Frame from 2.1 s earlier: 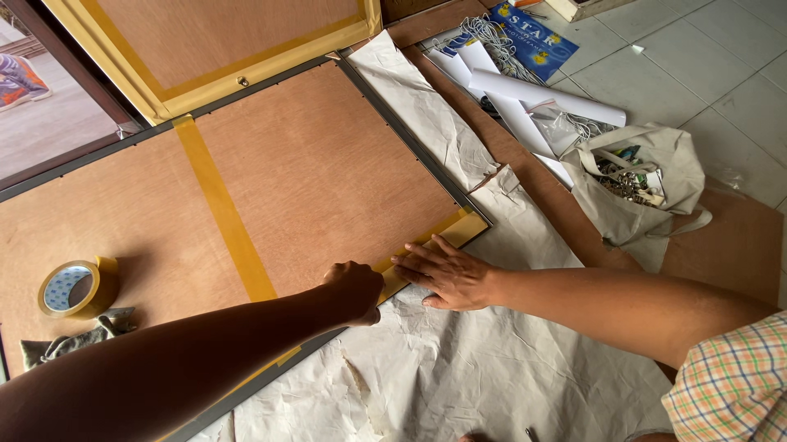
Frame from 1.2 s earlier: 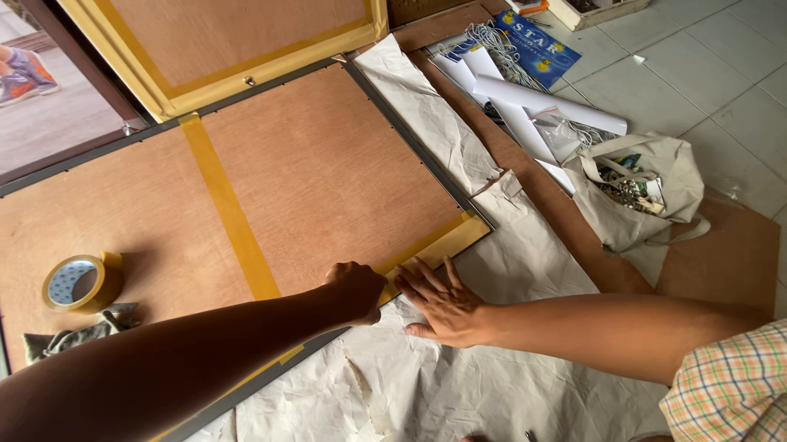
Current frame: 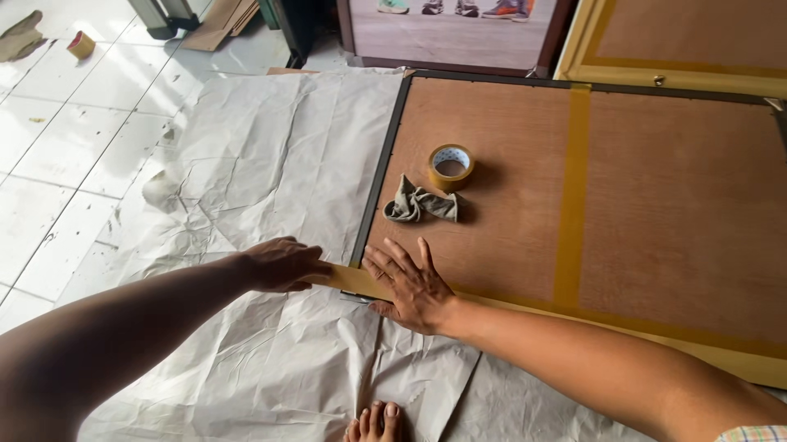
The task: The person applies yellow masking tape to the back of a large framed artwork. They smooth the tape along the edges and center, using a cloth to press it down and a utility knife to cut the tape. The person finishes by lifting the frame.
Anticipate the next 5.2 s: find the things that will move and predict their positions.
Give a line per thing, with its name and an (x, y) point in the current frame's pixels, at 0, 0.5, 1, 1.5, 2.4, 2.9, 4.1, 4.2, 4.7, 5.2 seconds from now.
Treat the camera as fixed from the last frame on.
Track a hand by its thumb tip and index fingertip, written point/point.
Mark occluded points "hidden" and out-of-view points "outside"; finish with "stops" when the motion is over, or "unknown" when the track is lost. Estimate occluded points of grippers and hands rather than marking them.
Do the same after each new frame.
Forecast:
small utility knife blade: hidden hidden hidden hidden hidden hidden (445, 197) (403, 222) (347, 267) (348, 272)
left hand: (308, 286)/(335, 274) (309, 286)/(326, 281) (312, 286)/(326, 281) (309, 284)/(327, 277) (357, 274)/(346, 261) (413, 241)/(429, 226) (362, 267)/(352, 243) (346, 276)/(328, 260) (337, 264)/(329, 257) (334, 266)/(323, 256)
right hand: (371, 306)/(363, 260) (368, 320)/(356, 276) (358, 326)/(341, 283) (356, 306)/(341, 285) (441, 203)/(443, 201) (465, 206)/(460, 198) (437, 205)/(443, 209) (399, 228)/(402, 239) (355, 268)/(357, 279) (350, 273)/(353, 281)

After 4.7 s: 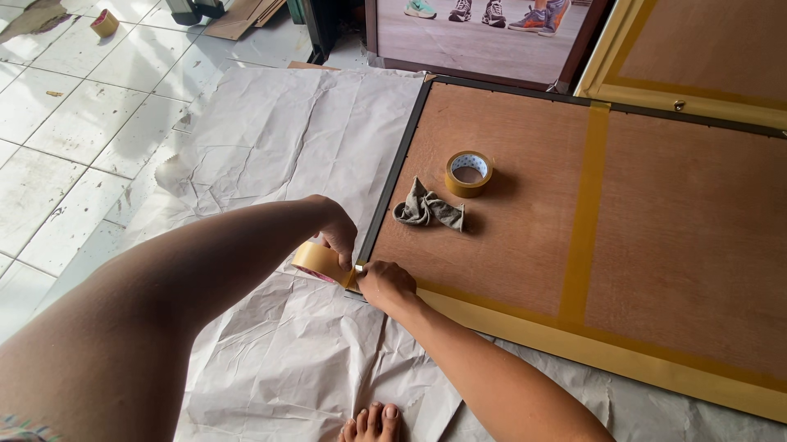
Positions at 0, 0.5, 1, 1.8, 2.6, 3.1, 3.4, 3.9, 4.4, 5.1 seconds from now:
yellow masking tape roll with pink core: (318, 262) (318, 259) (320, 260) (316, 257) (377, 198) (388, 216) stops
grey cloth: (428, 209) (428, 209) (428, 209) (428, 209) (421, 211) (433, 291) (379, 267) (378, 278) (372, 278) (413, 278)
small utility knife blade: (359, 269) (360, 274) (359, 272) (356, 300) (404, 273) stops
left hand: (350, 265)/(341, 257) (347, 267)/(336, 255) (348, 266)/(336, 257) (342, 265)/(332, 256) (374, 222)/(373, 216) (392, 251)/(399, 220) (357, 275)/(352, 267) (347, 292)/(343, 295) (347, 292)/(346, 294) (367, 288)/(357, 279)
right hand: (366, 270)/(367, 281) (362, 275)/(363, 284) (362, 275)/(362, 282) (355, 289)/(358, 293) (412, 220)/(423, 214) (438, 346)/(420, 311) (372, 317)/(357, 283) (380, 321)/(359, 294) (375, 315)/(355, 296) (409, 316)/(398, 292)

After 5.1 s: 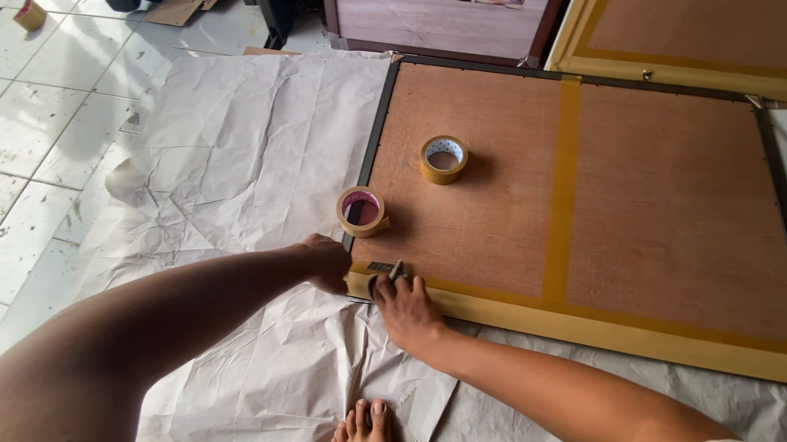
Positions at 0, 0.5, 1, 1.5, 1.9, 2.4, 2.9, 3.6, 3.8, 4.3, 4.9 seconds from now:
grey cloth: (389, 280) (439, 298) (663, 343) (702, 346) (623, 330) (729, 351) outside outside outside outside outside
left hand: (346, 287)/(335, 278) (389, 313)/(416, 304) (494, 349)/(544, 339) (511, 349)/(567, 332) (543, 361)/(603, 343) (571, 366)/(641, 355) (657, 369)/(699, 349) (662, 367)/(720, 356) (661, 367)/(723, 357) (663, 372)/(731, 359) (664, 371)/(732, 359)
right hand: (391, 311)/(377, 287) (420, 343)/(416, 301) (640, 386)/(650, 347) (682, 391)/(680, 341) (622, 383)/(597, 323) (708, 401)/(701, 334) (754, 398)/(757, 357) outside outside (777, 412)/outside outside

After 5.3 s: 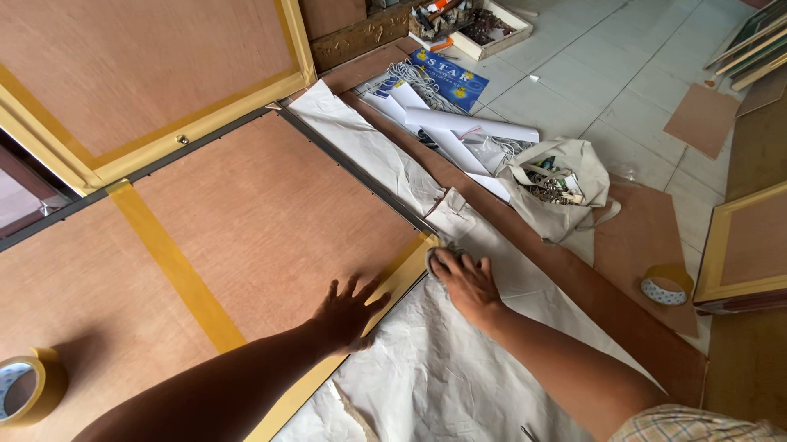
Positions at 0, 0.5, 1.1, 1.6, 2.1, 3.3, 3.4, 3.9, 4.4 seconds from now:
grey cloth: (441, 259) (446, 262) (444, 241) (336, 345) (435, 254) outside outside outside outside
left hand: (367, 344)/(387, 297) (366, 344)/(387, 298) (365, 345)/(386, 299) (301, 398)/(320, 363) (297, 417)/(317, 366) outside outside outside outside
right hand: (451, 278)/(430, 259) (451, 283)/(439, 255) (453, 265)/(435, 244) (349, 367)/(326, 365) (457, 261)/(427, 250) outside outside outside outside

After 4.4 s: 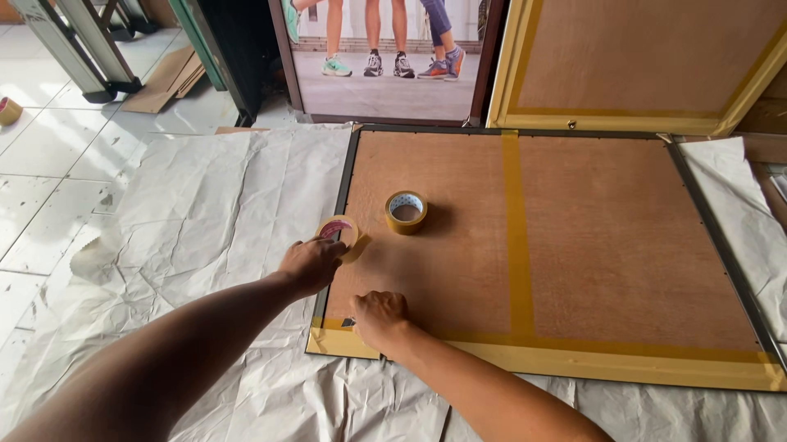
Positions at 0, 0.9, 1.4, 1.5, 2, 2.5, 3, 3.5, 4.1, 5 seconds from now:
yellow masking tape roll with pink core: (338, 237) (350, 226) (528, 249) (608, 262) outside outside outside hidden hidden hidden
brown tape roll with white and blue core: (406, 211) (409, 212) (645, 274) (723, 301) outside outside outside hidden hidden hidden
grey cloth: (385, 354) (420, 275) (662, 278) (741, 312) outside outside outside (690, 285) (641, 276) (652, 277)
left hand: (338, 260)/(343, 258) (362, 246)/(361, 246) (535, 267)/(534, 259) (613, 284)/(611, 268) outside (782, 416)/outside (695, 296)/(735, 283) (484, 222)/(483, 208) (461, 217)/(459, 206) (473, 222)/(472, 211)
right hand: (356, 325)/(362, 315) (403, 245)/(408, 245) (633, 262)/(643, 264) (715, 293)/(729, 290) outside outside outside (669, 266)/(676, 262) (615, 261)/(624, 259) (627, 263)/(634, 261)

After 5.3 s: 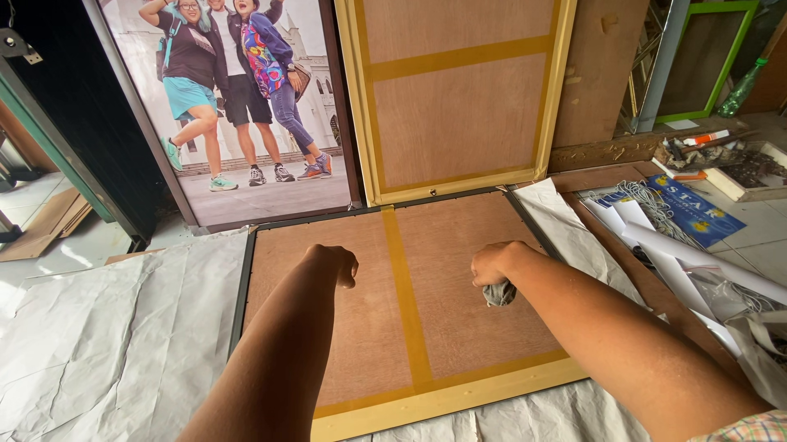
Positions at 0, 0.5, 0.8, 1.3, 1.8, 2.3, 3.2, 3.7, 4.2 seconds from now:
large dark picture frame with plywood back: (406, 298) (406, 298) (406, 298) (406, 298) (406, 298) (394, 289) (384, 265) (373, 193) (379, 210)
grey cloth: (499, 292) (497, 293) (497, 296) outside hidden hidden hidden hidden hidden
left hand: (348, 285)/(348, 277) (351, 285)/(351, 277) (355, 288)/(355, 280) (409, 314)/(425, 299) (304, 298)/(292, 276) (238, 308)/(218, 311) (209, 249)/(195, 294) (117, 172)/(142, 211) (93, 138)/(115, 172)
right hand: (474, 286)/(482, 283) (474, 286)/(481, 283) (472, 289)/(479, 286) (541, 373)/(549, 374) (529, 255)/(540, 252) (524, 249)/(546, 243) (539, 212)/(561, 236) (595, 148)/(593, 175) (583, 96)/(636, 83)

